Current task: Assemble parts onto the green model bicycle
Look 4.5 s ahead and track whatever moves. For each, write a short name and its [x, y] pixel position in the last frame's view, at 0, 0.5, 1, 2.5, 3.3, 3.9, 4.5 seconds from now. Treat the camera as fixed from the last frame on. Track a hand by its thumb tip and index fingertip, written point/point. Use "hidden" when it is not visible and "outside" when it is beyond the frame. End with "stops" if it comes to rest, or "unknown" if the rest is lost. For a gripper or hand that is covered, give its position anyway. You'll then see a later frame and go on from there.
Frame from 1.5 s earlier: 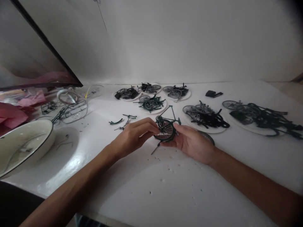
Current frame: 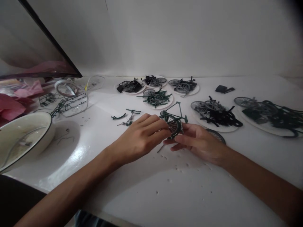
green model bicycle: [173, 123] [170, 124] [169, 124] [168, 125] [168, 125] [162, 134] [159, 131]
left hand: [166, 136]/[169, 136] [165, 136]/[169, 138] [166, 137]/[171, 140] [161, 133]/[168, 141] [162, 136]/[170, 144] [167, 140]/[173, 146] [172, 145]/[175, 149]
right hand: [175, 137]/[168, 130] [173, 138]/[167, 136] [173, 138]/[167, 137] [172, 138]/[166, 137] [173, 137]/[168, 136] [172, 132]/[170, 138] [171, 132]/[168, 127]

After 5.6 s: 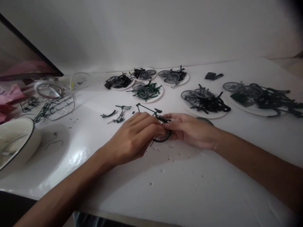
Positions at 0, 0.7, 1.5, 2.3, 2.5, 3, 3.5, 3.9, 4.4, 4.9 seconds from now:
green model bicycle: [158, 122] [161, 117] [160, 120] [162, 113] [164, 111] [168, 108] [167, 108] [167, 108] [165, 109] [162, 114]
left hand: [156, 133]/[161, 136] [153, 131]/[161, 131] [155, 129]/[160, 129] [149, 124]/[158, 123] [147, 121]/[154, 121] [147, 120]/[151, 115] [149, 121]/[155, 121] [150, 122]/[157, 123] [150, 123]/[156, 124] [157, 136]/[161, 133]
right hand: [162, 124]/[159, 119] [168, 111]/[165, 115] [166, 118]/[166, 118] [167, 117]/[163, 119] [168, 116]/[163, 117] [171, 112]/[165, 113] [169, 113]/[163, 113] [169, 113]/[163, 112] [168, 116]/[163, 115] [165, 121]/[163, 118]

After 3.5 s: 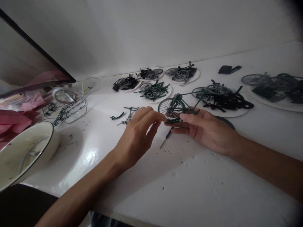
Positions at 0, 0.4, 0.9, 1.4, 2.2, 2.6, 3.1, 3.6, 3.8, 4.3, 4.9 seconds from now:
green model bicycle: [178, 108] [178, 108] [176, 109] [173, 115] [175, 111] [174, 111] [173, 110] [174, 111] [174, 112] [174, 116] [181, 123]
left hand: [159, 122]/[165, 122] [160, 124]/[167, 124] [160, 125]/[166, 125] [169, 138]/[172, 135] [168, 126]/[161, 127] [168, 123]/[164, 128] [168, 125]/[164, 128] [168, 126]/[164, 129] [166, 126]/[159, 126] [167, 127]/[164, 113] [169, 131]/[168, 122]
right hand: [180, 113]/[173, 113] [181, 114]/[174, 113] [179, 117]/[174, 116] [177, 122]/[174, 119] [176, 123]/[175, 119] [176, 122]/[176, 120] [177, 122]/[181, 119] [177, 124]/[180, 122] [176, 126]/[181, 123] [173, 131]/[177, 122] [174, 131]/[174, 117]

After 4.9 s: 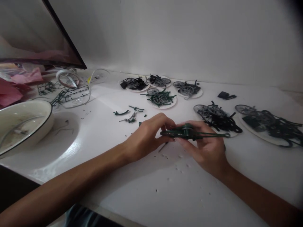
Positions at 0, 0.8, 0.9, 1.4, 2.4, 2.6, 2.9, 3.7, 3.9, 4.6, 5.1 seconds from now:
green model bicycle: [187, 132] [186, 126] [187, 122] [187, 122] [184, 121] [185, 121] [183, 122] [181, 125] [181, 125] [180, 126] [178, 127]
thin metal wire piece: hidden hidden [147, 130] [147, 130] [161, 122] [166, 126] [174, 132] hidden hidden hidden hidden
left hand: [173, 138]/[175, 128] [151, 121]/[152, 111] [128, 105]/[129, 104] [143, 129]/[146, 128] [159, 116]/[159, 116] [168, 125]/[166, 121] [174, 131]/[174, 130] [166, 134]/[174, 137] [170, 139]/[175, 142] [170, 135]/[176, 138] [170, 140]/[175, 142]
right hand: [178, 138]/[182, 125] [181, 129]/[186, 123] [183, 125]/[189, 120] [183, 124]/[188, 121] [187, 122]/[186, 117] [187, 122]/[186, 117] [186, 125]/[183, 121] [184, 128]/[178, 122] [183, 129]/[177, 121] [180, 131]/[175, 122] [178, 133]/[173, 121]

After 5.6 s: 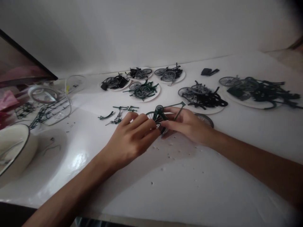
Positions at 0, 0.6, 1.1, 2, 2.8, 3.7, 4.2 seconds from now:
green model bicycle: [160, 117] [161, 125] [160, 125] [160, 123] [161, 116] [156, 114] [149, 124]
left hand: [153, 131]/[158, 134] [154, 135]/[162, 136] [157, 132]/[159, 125] [144, 116]/[144, 113] [107, 106]/[113, 107] [116, 133]/[123, 133] [119, 132]/[124, 134]
right hand: [160, 122]/[156, 110] [161, 129]/[155, 121] [160, 126]/[154, 120] [161, 132]/[154, 114] [160, 120]/[159, 112] [156, 119]/[157, 116] [161, 128]/[150, 122]

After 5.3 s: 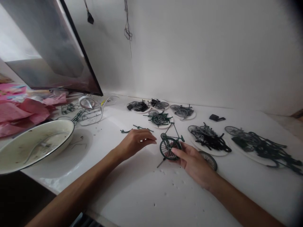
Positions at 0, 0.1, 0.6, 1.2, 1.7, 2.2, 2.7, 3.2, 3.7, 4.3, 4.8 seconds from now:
green model bicycle: [172, 145] [172, 144] [171, 145] [169, 145] [169, 146] stops
left hand: [157, 141]/[158, 141] [157, 141]/[159, 142] [162, 146]/[162, 148] [166, 154]/[165, 154] [169, 154]/[167, 153] [167, 153]/[165, 152] [166, 150]/[164, 150] [165, 149]/[166, 150] [164, 149]/[167, 149] [165, 149]/[165, 148] [164, 148]/[169, 143]
right hand: [173, 146]/[171, 145] [173, 146]/[170, 145] [172, 148]/[169, 146] [169, 148]/[168, 146] [168, 150]/[166, 146] [168, 148]/[164, 147] [170, 147]/[164, 144] [171, 147]/[165, 145] [172, 147]/[165, 144] [173, 147]/[165, 144] [172, 147]/[166, 142]

